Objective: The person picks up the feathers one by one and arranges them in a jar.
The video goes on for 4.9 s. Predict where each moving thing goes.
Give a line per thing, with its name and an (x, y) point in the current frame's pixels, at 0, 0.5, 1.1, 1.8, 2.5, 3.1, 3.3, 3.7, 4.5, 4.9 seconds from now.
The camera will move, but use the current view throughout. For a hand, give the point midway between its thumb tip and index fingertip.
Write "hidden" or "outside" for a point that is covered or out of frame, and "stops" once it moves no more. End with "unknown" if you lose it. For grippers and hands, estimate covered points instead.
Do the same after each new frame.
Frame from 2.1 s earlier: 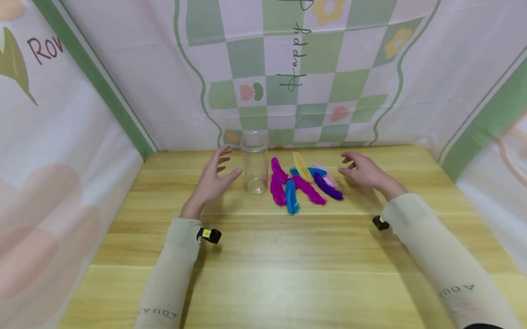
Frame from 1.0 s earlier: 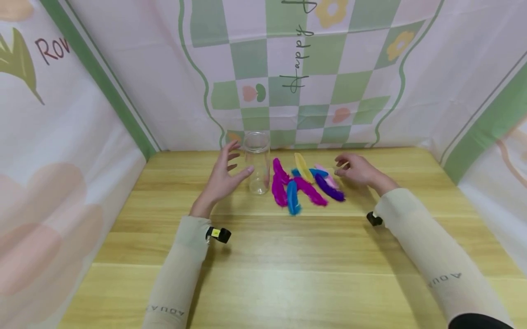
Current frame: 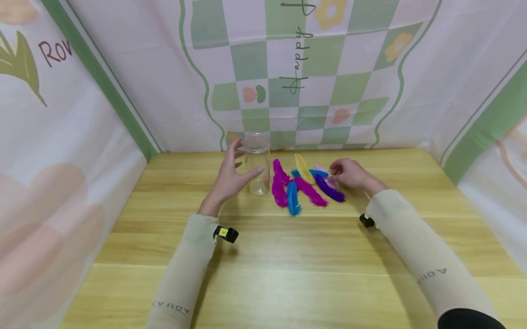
light pink feather: (328, 177) (328, 177) (327, 177) (327, 176) (330, 174) (332, 173) (332, 172) (333, 169) (336, 165) (338, 162)
right hand: (340, 174) (339, 176) (340, 175) (342, 178) (343, 173) (346, 172) (346, 171) (347, 169) (348, 165) (350, 160)

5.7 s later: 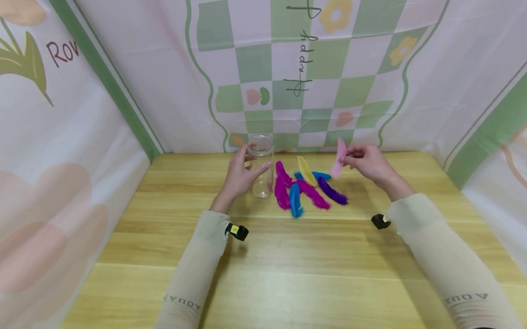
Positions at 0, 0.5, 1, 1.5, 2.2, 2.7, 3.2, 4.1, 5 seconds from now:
light pink feather: (340, 158) (337, 153) (333, 149) (329, 147) (321, 141) (317, 139) (314, 136) (307, 129) (294, 123)
right hand: (352, 157) (349, 151) (345, 149) (341, 147) (331, 141) (327, 138) (323, 136) (317, 129) (305, 124)

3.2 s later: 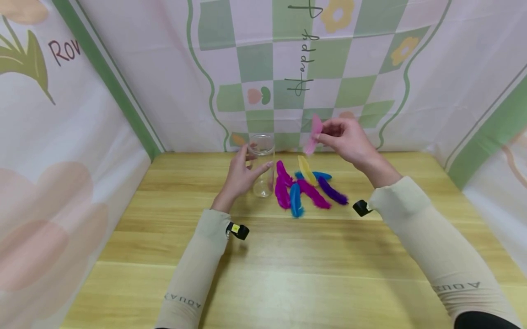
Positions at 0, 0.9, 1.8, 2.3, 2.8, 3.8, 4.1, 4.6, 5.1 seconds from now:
light pink feather: (315, 135) (308, 129) (295, 123) (288, 125) (281, 131) (273, 138) (271, 138) (268, 151) (265, 183)
right hand: (324, 136) (318, 128) (306, 123) (299, 125) (294, 131) (285, 138) stops

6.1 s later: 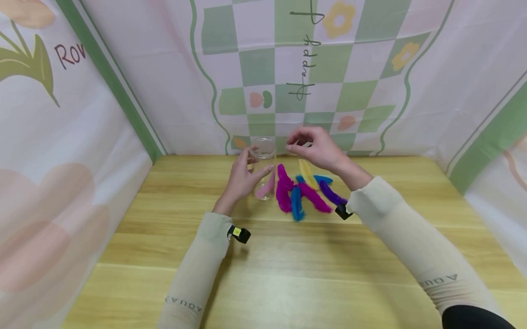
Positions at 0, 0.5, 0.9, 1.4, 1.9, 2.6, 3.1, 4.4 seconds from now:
right hand: (298, 146) (305, 150) (311, 155) (319, 159) (325, 163) (330, 170) (334, 173) (338, 186)

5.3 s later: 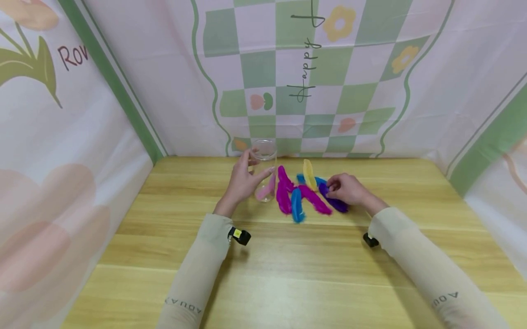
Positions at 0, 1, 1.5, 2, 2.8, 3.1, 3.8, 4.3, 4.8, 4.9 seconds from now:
dark purple feather: (333, 197) (333, 196) (332, 194) (331, 190) (329, 185) (329, 183) (325, 180) (323, 176) (320, 174) (319, 173)
right hand: (336, 192) (338, 191) (340, 188) (338, 184) (338, 180) (337, 179) (334, 174) (333, 170) stops

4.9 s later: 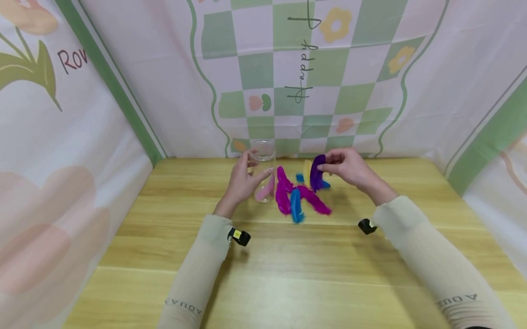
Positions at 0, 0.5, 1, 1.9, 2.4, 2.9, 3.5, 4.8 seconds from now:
dark purple feather: (317, 173) (314, 168) (312, 163) (309, 155) (308, 151) (305, 149) (303, 147) (299, 145)
right hand: (330, 166) (327, 162) (327, 158) (323, 149) (321, 146) (319, 144) (318, 142) (314, 139)

